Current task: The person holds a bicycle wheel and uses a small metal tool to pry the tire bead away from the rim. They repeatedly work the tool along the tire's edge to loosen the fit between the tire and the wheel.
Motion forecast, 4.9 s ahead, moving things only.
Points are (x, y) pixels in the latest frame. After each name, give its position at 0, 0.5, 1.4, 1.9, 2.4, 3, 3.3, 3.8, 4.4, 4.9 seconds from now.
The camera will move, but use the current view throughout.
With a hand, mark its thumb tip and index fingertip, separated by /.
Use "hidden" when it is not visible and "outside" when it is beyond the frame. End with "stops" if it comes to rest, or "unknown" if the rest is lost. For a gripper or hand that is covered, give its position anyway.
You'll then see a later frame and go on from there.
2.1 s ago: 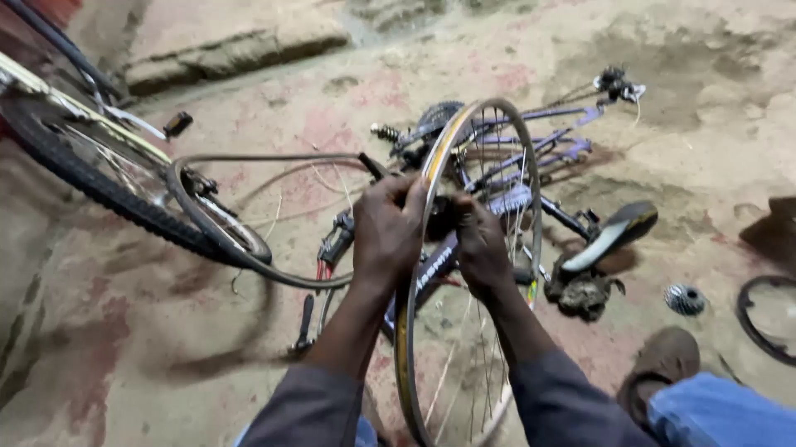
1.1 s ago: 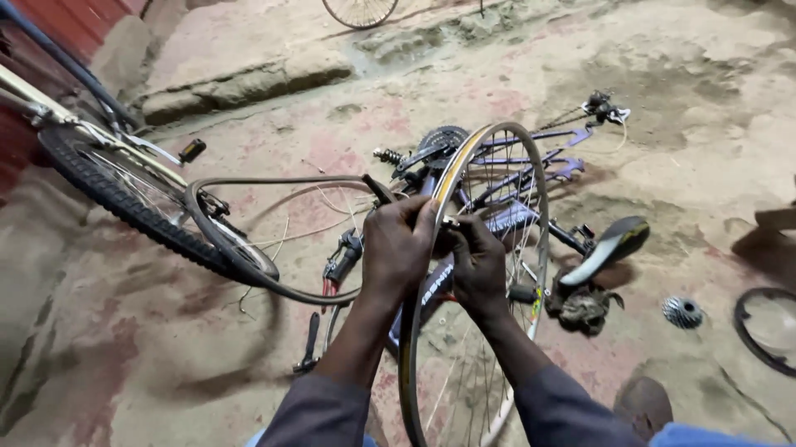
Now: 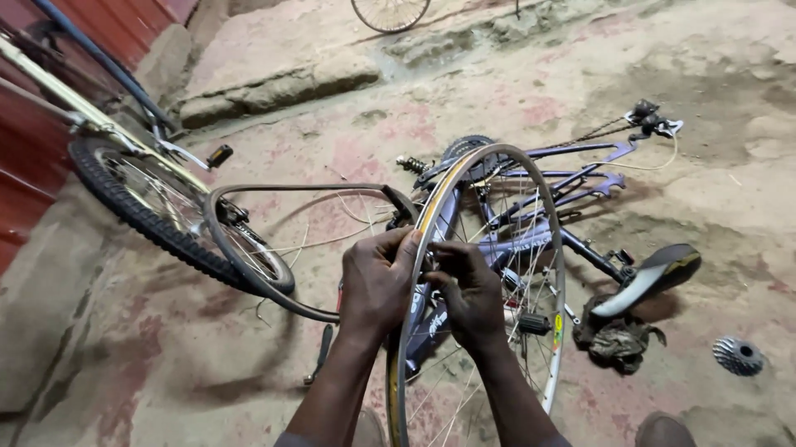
silver bicycle wheel with yellow rim strip: (476, 313) (474, 319) (477, 320) (476, 334) stops
small metal tool: (432, 258) (426, 265) (424, 276) (435, 265) (432, 258) (430, 260) (430, 260) (431, 263) (436, 252) (445, 288)
left hand: (413, 235)/(424, 230) (413, 240)/(427, 235) (408, 240)/(423, 241) (393, 244)/(412, 252) (414, 237)/(428, 247) (419, 234)/(431, 253) (419, 235)/(432, 250) (420, 236)/(429, 261) (424, 242)/(441, 261) (436, 249)/(424, 255)
right hand: (427, 270)/(435, 243) (424, 274)/(438, 231) (412, 291)/(414, 263) (429, 291)/(444, 280) (418, 275)/(438, 245) (419, 277)/(434, 241) (421, 277)/(432, 244) (425, 268)/(425, 252) (439, 245)/(440, 251) (425, 265)/(432, 245)

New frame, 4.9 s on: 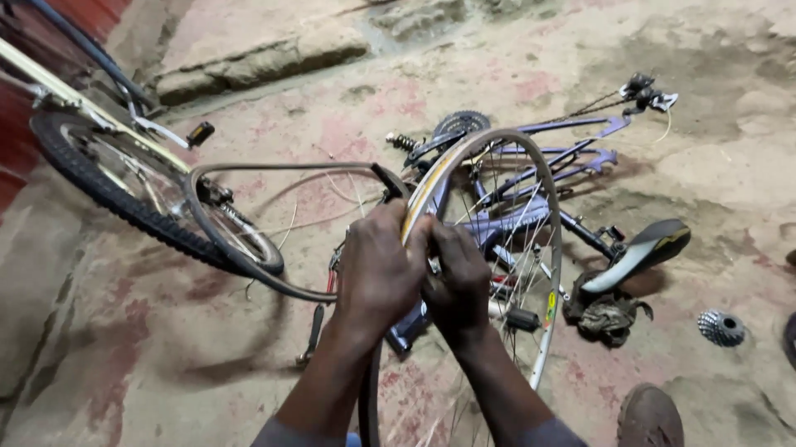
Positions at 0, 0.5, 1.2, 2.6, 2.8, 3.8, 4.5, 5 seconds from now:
small metal tool: (434, 263) (428, 214) hidden hidden (448, 232) hidden hidden hidden
left hand: (424, 223)/(413, 230) (417, 217)/(404, 217) (428, 224)/(413, 206) (454, 227)/(446, 206) (441, 203)/(445, 196) (430, 203)/(432, 199) (425, 203)/(417, 218) (442, 230)/(420, 219)
right hand: (413, 240)/(420, 220) (419, 261)/(418, 234) (431, 234)/(418, 261) (438, 252)/(448, 217) (433, 261)/(446, 208) (432, 221)/(426, 235) (425, 237)/(430, 229) (418, 247)/(420, 274)

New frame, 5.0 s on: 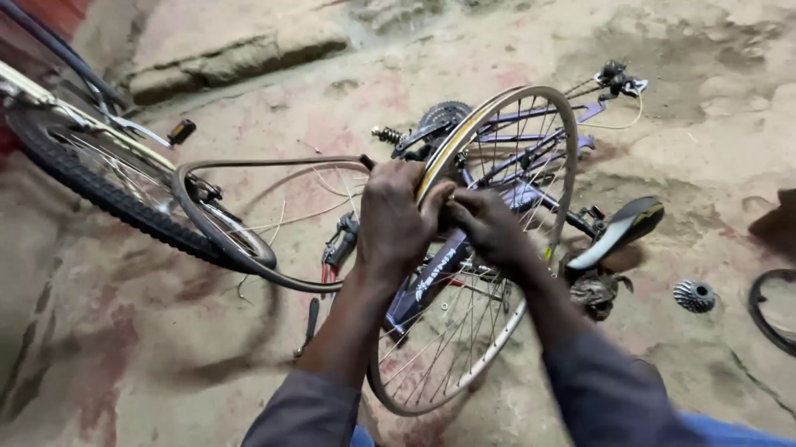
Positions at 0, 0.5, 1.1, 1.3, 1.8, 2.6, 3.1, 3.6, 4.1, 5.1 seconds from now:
left hand: (452, 187)/(429, 179) (460, 185)/(440, 178) (438, 154)/(444, 184) (437, 157)/(441, 167) (434, 155)/(442, 154) (437, 173)/(427, 159) (433, 153)/(436, 172) (419, 152)/(429, 193) (422, 152)/(431, 195) (441, 160)/(438, 160)
right hand: (429, 205)/(431, 232) (445, 200)/(428, 222) (431, 202)/(443, 175) (444, 186)/(435, 210) (431, 185)/(426, 179) (438, 174)/(421, 189) (438, 200)/(433, 184) (427, 203)/(440, 169) (425, 196)/(439, 163) (455, 188)/(461, 171)

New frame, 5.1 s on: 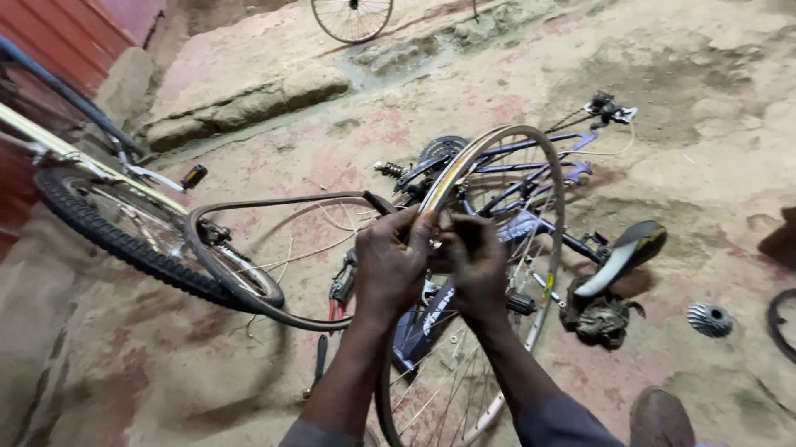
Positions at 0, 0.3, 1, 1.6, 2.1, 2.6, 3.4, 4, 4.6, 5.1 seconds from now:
small metal tool: (435, 245) (437, 240) hidden hidden hidden hidden hidden (434, 236) (431, 264) (439, 253)
left hand: (429, 211)/(427, 209) (424, 209)/(425, 206) (435, 224)/(423, 220) (425, 208)/(420, 210) (423, 208)/(424, 206) (427, 214)/(423, 211) (419, 203)/(420, 213) (426, 206)/(420, 203) (422, 248)/(417, 250) (427, 212)/(422, 210)
right hand: (447, 233)/(452, 217) (429, 244)/(455, 245) (429, 214)/(441, 258) (433, 245)/(425, 244) (418, 246)/(431, 219) (430, 221)/(436, 223) (428, 243)/(421, 231) (433, 222)/(429, 227) (445, 254)/(431, 289) (430, 250)/(431, 225)

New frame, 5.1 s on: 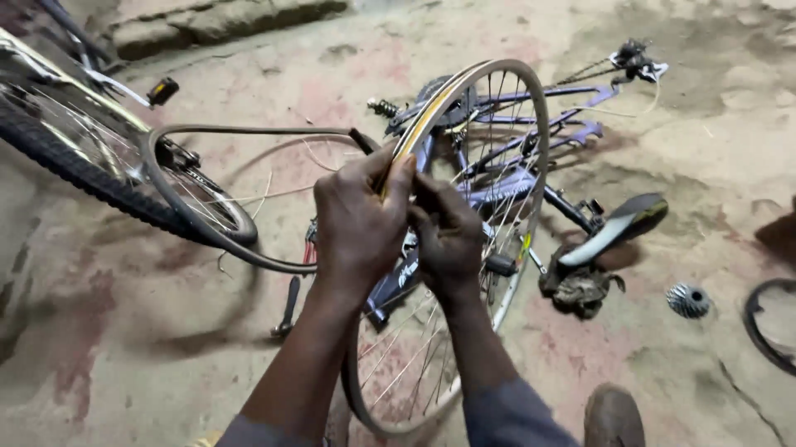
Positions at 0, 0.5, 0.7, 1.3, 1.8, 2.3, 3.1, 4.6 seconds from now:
silver bicycle wheel with yellow rim strip: (445, 248) (472, 251) (470, 241) (434, 252) (444, 249) (448, 251) (435, 251) (442, 244)
small metal tool: (419, 208) (430, 196) (422, 184) hidden hidden (415, 186) hidden (408, 189)
left hand: (403, 153)/(402, 152) (433, 163)/(425, 146) (420, 159)/(416, 152) (395, 146)/(392, 145) (408, 160)/(403, 149) (411, 162)/(408, 151) (397, 159)/(391, 158) (396, 141)/(407, 143)
right hand: (407, 204)/(413, 174) (441, 179)/(418, 193) (421, 191)/(407, 189) (418, 183)/(397, 174) (428, 168)/(406, 181) (413, 188)/(391, 208) (413, 191)/(398, 191) (395, 201)/(425, 162)

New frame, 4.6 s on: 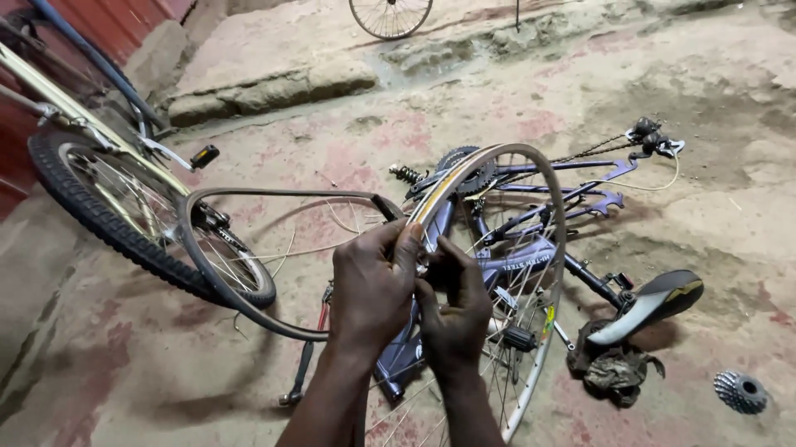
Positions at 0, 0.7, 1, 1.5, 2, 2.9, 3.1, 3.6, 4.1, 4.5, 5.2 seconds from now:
silver bicycle wheel with yellow rim strip: (458, 323) (461, 332) (463, 334) (461, 335) (463, 340) (461, 337) (461, 335) stops
left hand: (416, 226)/(424, 225) (415, 229)/(415, 223) (417, 230)/(415, 241) (414, 234)/(411, 224) (421, 234)/(416, 227) (420, 236)/(416, 226) (420, 236)/(416, 223) (419, 233)/(416, 222) (418, 231)/(410, 225) (414, 226)/(407, 222) (420, 234)/(416, 226)
right hand: (412, 276)/(441, 239) (398, 281)/(422, 239) (425, 263)/(426, 259) (424, 258)/(407, 285) (433, 254)/(432, 251) (437, 253)/(440, 255) (428, 249)/(418, 257) (448, 252)/(429, 255) (430, 252)/(432, 251) (405, 284)/(425, 235) (407, 277)/(435, 235)

